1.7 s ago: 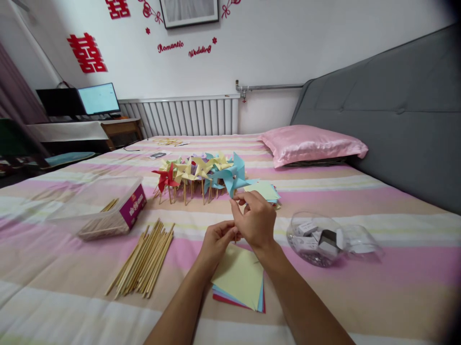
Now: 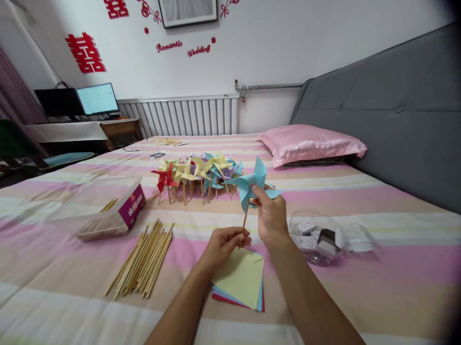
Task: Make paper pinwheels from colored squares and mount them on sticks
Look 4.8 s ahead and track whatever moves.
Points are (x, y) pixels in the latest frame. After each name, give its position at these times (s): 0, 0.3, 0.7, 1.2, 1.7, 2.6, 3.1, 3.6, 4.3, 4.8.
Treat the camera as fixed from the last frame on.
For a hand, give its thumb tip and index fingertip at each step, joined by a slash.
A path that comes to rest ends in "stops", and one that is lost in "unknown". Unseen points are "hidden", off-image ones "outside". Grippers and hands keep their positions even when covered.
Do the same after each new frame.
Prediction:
blue paper pinwheel on a wooden stick: (252, 187) (251, 188) (244, 183) (250, 184) (253, 188) (253, 188) (250, 191) (247, 193) (234, 184) (235, 184)
left hand: (247, 234)/(250, 236) (246, 234)/(249, 236) (244, 231)/(246, 231) (245, 233)/(248, 234) (246, 235)/(249, 236) (247, 236)/(250, 237) (245, 236)/(244, 235) (241, 233)/(244, 233) (238, 228)/(239, 228) (238, 229)/(239, 227)
right hand: (252, 184)/(254, 187) (250, 185)/(251, 186) (248, 184)/(249, 187) (255, 183)/(256, 191) (256, 184)/(260, 188) (252, 185)/(254, 189) (250, 187)/(252, 191) (247, 191)/(248, 192) (233, 196)/(237, 199) (233, 199)/(234, 200)

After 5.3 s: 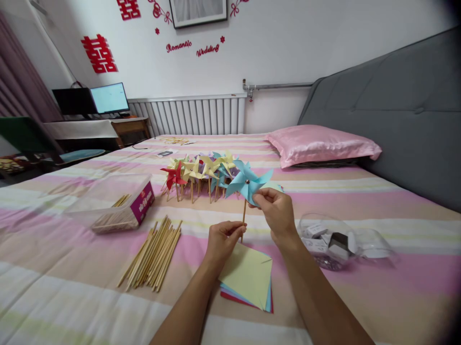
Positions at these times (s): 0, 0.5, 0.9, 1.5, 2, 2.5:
blue paper pinwheel on a wooden stick: (248, 183) (246, 183) (255, 189) (213, 171) (184, 159) (188, 165)
left hand: (247, 228)/(248, 227) (246, 228)/(247, 226) (249, 231)/(251, 232) (220, 211)/(221, 208) (193, 193)/(193, 190) (193, 191)/(189, 193)
right hand: (253, 196)/(253, 198) (250, 194)/(253, 188) (254, 186)/(254, 188) (255, 187)/(264, 177) (260, 186)/(267, 176) (259, 188)/(265, 178)

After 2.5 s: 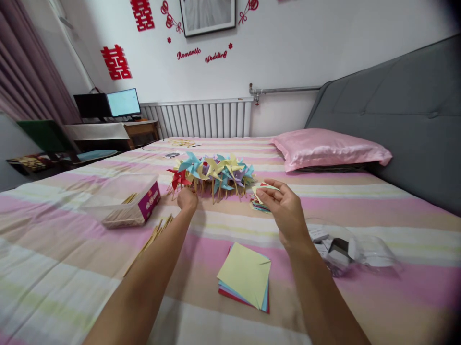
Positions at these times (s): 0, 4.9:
right hand: (257, 190)/(264, 181) (278, 258)/(277, 252)

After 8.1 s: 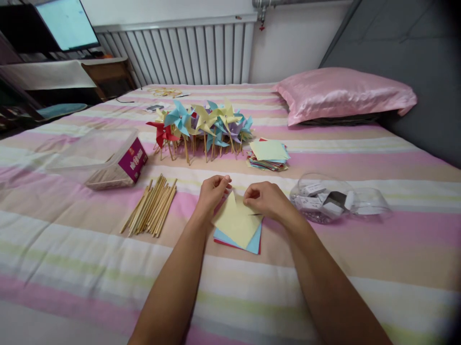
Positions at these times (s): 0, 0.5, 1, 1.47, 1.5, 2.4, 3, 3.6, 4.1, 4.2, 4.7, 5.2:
pale yellow paper square with diagonal slits: (238, 219) (244, 178) (241, 186) (247, 178) (246, 177) (236, 178) (230, 171) (235, 186) (237, 189) stops
left hand: (231, 175)/(232, 183) (230, 169)/(243, 174) (240, 182)/(244, 181) (226, 169)/(235, 171) (223, 167)/(233, 169) (232, 182)/(235, 172) (219, 166)/(218, 156) (232, 180)/(236, 179) (238, 183)/(240, 187) (239, 184)/(241, 187) (239, 183)/(244, 183) (243, 190)/(243, 182)
right hand: (248, 201)/(245, 203) (260, 171)/(262, 172) (251, 174)/(253, 167) (260, 169)/(262, 168) (260, 169)/(262, 169) (252, 172)/(249, 165) (252, 173)/(246, 171) (252, 193)/(244, 193) (244, 195)/(245, 200) (245, 193)/(247, 198) (248, 189)/(252, 195) (248, 190)/(254, 194)

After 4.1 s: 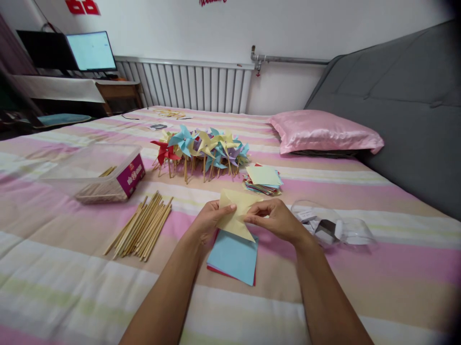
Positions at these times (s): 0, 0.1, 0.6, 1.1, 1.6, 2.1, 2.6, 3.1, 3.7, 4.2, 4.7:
pale yellow paper square with diagonal slits: (237, 212) (237, 211) (238, 211) (239, 213) (238, 207) (235, 205) (225, 200) (225, 197) (226, 198) (226, 198) (230, 198)
left hand: (238, 207)/(240, 210) (239, 207)/(241, 210) (239, 206)/(243, 206) (243, 213)/(242, 205) (241, 208)/(236, 198) (235, 204)/(231, 195) (224, 201)/(226, 195) (229, 200)/(224, 193) (230, 198)/(224, 193) (229, 199)/(223, 191) (235, 200)/(228, 189)
right hand: (243, 218)/(244, 223) (244, 216)/(246, 221) (247, 213)/(251, 219) (247, 214)/(252, 218) (243, 206)/(251, 179) (254, 193)/(264, 174) (233, 221)/(224, 215) (229, 210)/(230, 211) (234, 198)/(234, 203) (232, 202)/(234, 206) (235, 200)/(239, 206)

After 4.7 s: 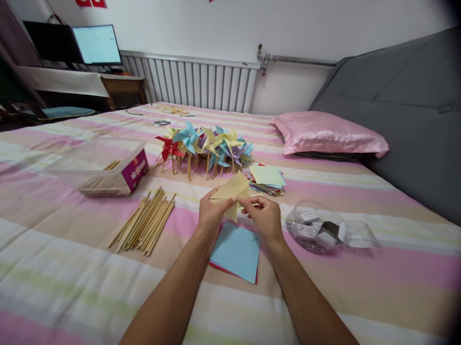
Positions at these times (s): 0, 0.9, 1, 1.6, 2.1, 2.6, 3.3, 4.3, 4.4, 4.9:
pale yellow paper square with diagonal slits: (234, 196) (235, 194) (236, 195) (248, 205) (247, 212) (231, 198) (228, 195) (235, 195) stops
left hand: (239, 197)/(232, 187) (238, 195)/(232, 188) (240, 197)/(235, 192) (245, 202)/(246, 206) (249, 211)/(247, 211) (229, 196)/(227, 193) (230, 195)/(227, 196) (239, 199)/(236, 198) (240, 198)/(236, 198) (234, 193)/(231, 194)
right hand: (240, 198)/(243, 204) (236, 199)/(242, 191) (238, 198)/(240, 198) (252, 203)/(257, 207) (247, 210)/(253, 213) (254, 196)/(258, 190) (231, 207)/(231, 209) (241, 198)/(241, 204) (240, 198)/(241, 206) (236, 198)/(252, 189)

